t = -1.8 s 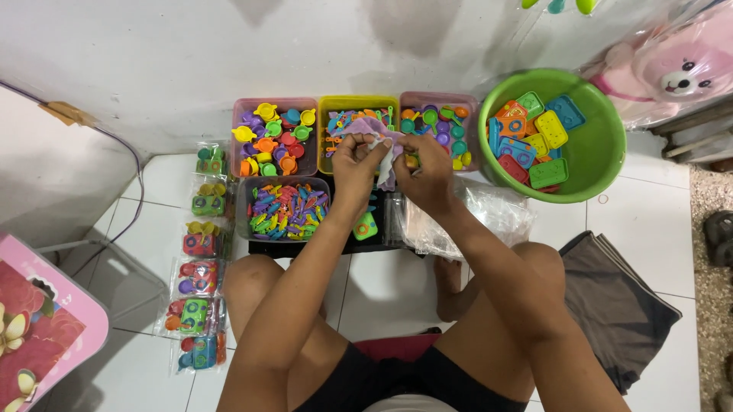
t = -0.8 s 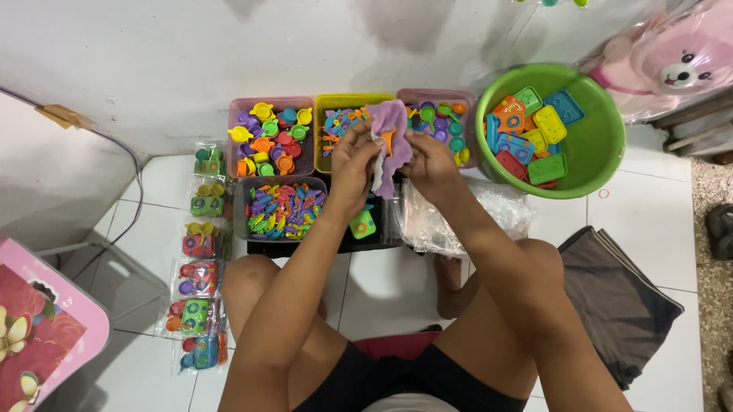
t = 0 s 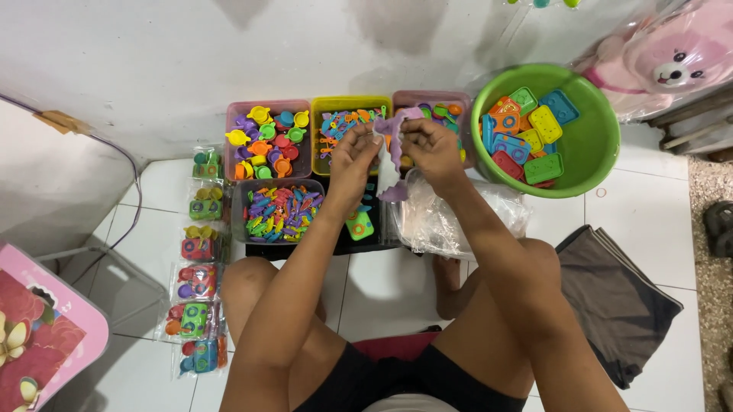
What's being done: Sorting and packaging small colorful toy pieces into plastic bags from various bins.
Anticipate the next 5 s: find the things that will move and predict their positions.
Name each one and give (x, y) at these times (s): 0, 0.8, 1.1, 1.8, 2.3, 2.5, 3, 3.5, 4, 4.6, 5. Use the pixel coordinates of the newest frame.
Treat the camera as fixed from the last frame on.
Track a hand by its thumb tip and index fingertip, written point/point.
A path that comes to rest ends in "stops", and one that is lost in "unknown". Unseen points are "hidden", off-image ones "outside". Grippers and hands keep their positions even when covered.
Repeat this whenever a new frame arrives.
purple and white cloth: (392, 149) (388, 149) (391, 149) (397, 132) (401, 125) (409, 125) (396, 136) (393, 132) (399, 132) stops
left hand: (377, 139)/(378, 127) (385, 141)/(389, 140) (381, 139)/(386, 147) (392, 149)/(392, 139) (400, 160)/(397, 135) (403, 155)/(400, 136) (392, 142)/(387, 140) (384, 141)/(382, 143) (404, 164)/(389, 148) (403, 162)/(392, 141) (401, 166)/(395, 136)
right hand: (397, 142)/(402, 125) (398, 141)/(396, 136) (398, 138)/(388, 136) (405, 137)/(396, 136) (410, 138)/(414, 133) (412, 136)/(415, 133) (398, 148)/(397, 138) (402, 142)/(406, 137) (407, 142)/(407, 127) (410, 143)/(412, 132) (406, 144)/(407, 129)

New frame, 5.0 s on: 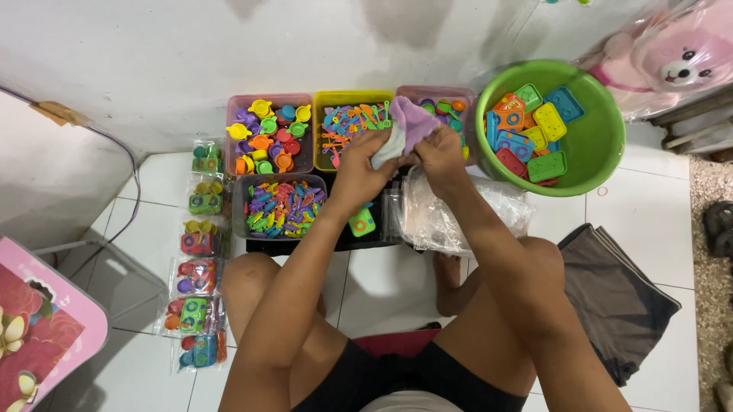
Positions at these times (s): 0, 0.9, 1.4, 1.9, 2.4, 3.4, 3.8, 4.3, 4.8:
purple and white cloth: (408, 127) (406, 127) (411, 127) (407, 124) (392, 133) (394, 121) (389, 140) (370, 125) (270, 126)
small orange toy pot: hidden hidden hidden (392, 134) hidden hidden (393, 126) (413, 131) (360, 193)
left hand: (404, 162)/(399, 132) (405, 164)/(395, 128) (402, 158)/(391, 130) (399, 147)/(391, 131) (382, 127)/(387, 138) (372, 125)/(383, 138) (374, 128)/(385, 149) (345, 116)/(362, 121) (219, 120)/(235, 129)
right hand: (409, 140)/(410, 125) (398, 147)/(410, 118) (402, 146)/(410, 129) (403, 147)/(408, 134) (391, 149)/(399, 135) (391, 153)/(408, 136) (416, 127)/(418, 112) (426, 131)/(429, 124) (372, 185)/(372, 188)

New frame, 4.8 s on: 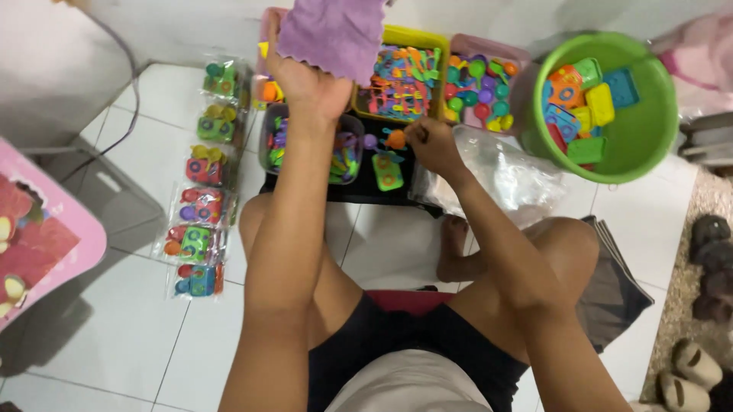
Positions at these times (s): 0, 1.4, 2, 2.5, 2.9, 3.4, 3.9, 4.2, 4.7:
purple and white cloth: (333, 34) (340, 24) (359, 22) (423, 67) (443, 85) (445, 86) stops
left hand: (275, 14)/(294, 28) (283, 2)/outside outside (369, 13)/(421, 33) (414, 31)/(455, 60) (418, 40)/(454, 61) (425, 39)/(456, 63) (432, 47)/(463, 64) (441, 62)/(461, 74)
right hand: (409, 134)/(409, 137) (352, 128)/(356, 135) (368, 113)/(370, 125) (475, 76)/(479, 69) (466, 90)/(464, 87) (453, 101)/(447, 106) (464, 90)/(453, 89) (452, 101)/(445, 90) (470, 90)/(460, 90)

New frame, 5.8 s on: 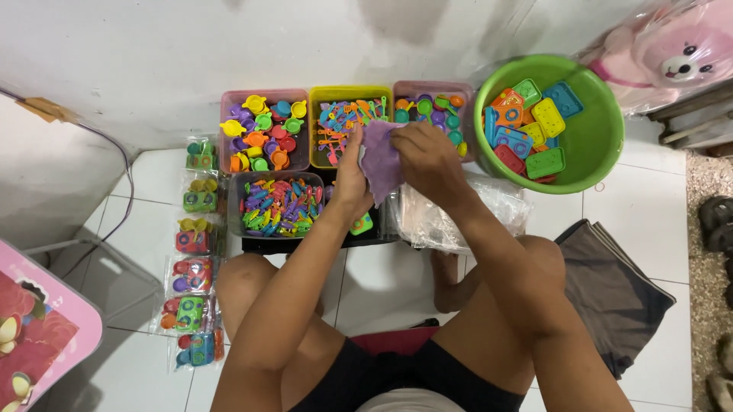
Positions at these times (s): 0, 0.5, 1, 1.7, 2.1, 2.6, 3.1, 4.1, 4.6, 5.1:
purple and white cloth: (380, 156) (378, 153) (381, 149) (378, 154) (377, 156) (376, 156) (369, 147) (367, 146) (370, 148) (374, 149)
small purple toy utensil: hidden hidden hidden hidden hidden hidden (378, 155) (380, 153) (380, 156) (392, 141)
left hand: (352, 118)/(382, 135) (358, 119)/(387, 133) (358, 119)/(385, 137) (351, 116)/(381, 136) (348, 118)/(379, 135) (346, 119)/(380, 134) (329, 115)/(367, 128) (329, 109)/(360, 134) (336, 111)/(363, 130) (342, 111)/(374, 129)
right hand: (398, 142)/(389, 143) (395, 143)/(389, 146) (382, 159)/(378, 157) (395, 148)/(392, 151) (395, 149)/(392, 150) (395, 149)/(391, 149) (384, 163)/(379, 163) (386, 165)/(386, 163) (386, 162)/(391, 166) (398, 145)/(394, 147)

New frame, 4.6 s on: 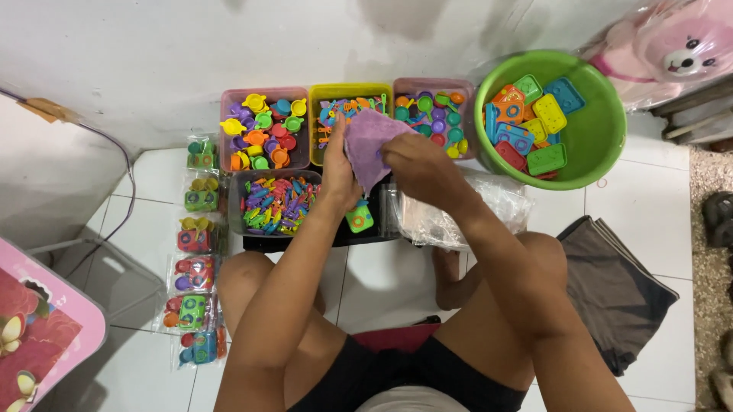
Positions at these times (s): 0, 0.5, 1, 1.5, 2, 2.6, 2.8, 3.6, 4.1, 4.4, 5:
purple and white cloth: (370, 144) (374, 145) (375, 150) (379, 148) (379, 141) (387, 140) (388, 136) (388, 144) (385, 144) (389, 144) (392, 146)
small purple toy utensil: (380, 152) (392, 137) hidden hidden hidden hidden hidden hidden hidden hidden hidden
left hand: (336, 107)/(363, 126) (342, 106)/(374, 125) (350, 115)/(379, 136) (353, 114)/(380, 141) (348, 122)/(381, 127) (375, 136)/(401, 136) (375, 137)/(397, 135) (373, 133)/(402, 139) (367, 127)/(397, 130) (376, 139)/(402, 143) (376, 134)/(408, 138)
right hand: (387, 158)/(391, 162) (398, 141)/(395, 143) (389, 145)/(384, 144) (385, 157)/(382, 157) (391, 146)/(390, 147) (397, 134)/(393, 139) (392, 138)/(390, 143) (392, 138)/(389, 138) (387, 141)/(386, 144) (388, 141)/(388, 143) (396, 136)/(397, 141)

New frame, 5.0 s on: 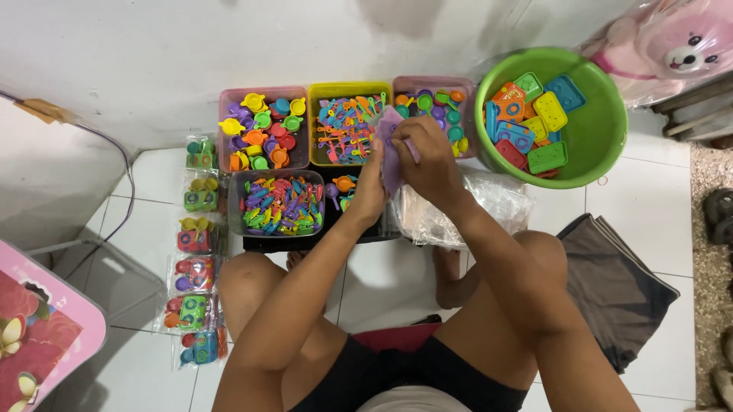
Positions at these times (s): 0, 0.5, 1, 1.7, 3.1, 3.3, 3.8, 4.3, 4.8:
purple and white cloth: (389, 145) (388, 149) (386, 149) (382, 149) (273, 122) (256, 128) (228, 141) (225, 133) (213, 131)
left hand: (374, 133)/(405, 137) (386, 171)/(390, 157) (384, 176)/(381, 154) (373, 148)/(386, 149) (210, 123)/(226, 121) (184, 131)/(226, 101) (135, 149)/(188, 106) (159, 123)/(177, 99) (148, 125)/(166, 102)
right hand: (393, 135)/(394, 140) (394, 135)/(395, 140) (394, 134)/(395, 139) (387, 146)/(390, 149) (373, 184)/(379, 185) (371, 187)/(373, 186) (331, 188)/(329, 186) (298, 184)/(294, 173) (295, 186)/(287, 173)

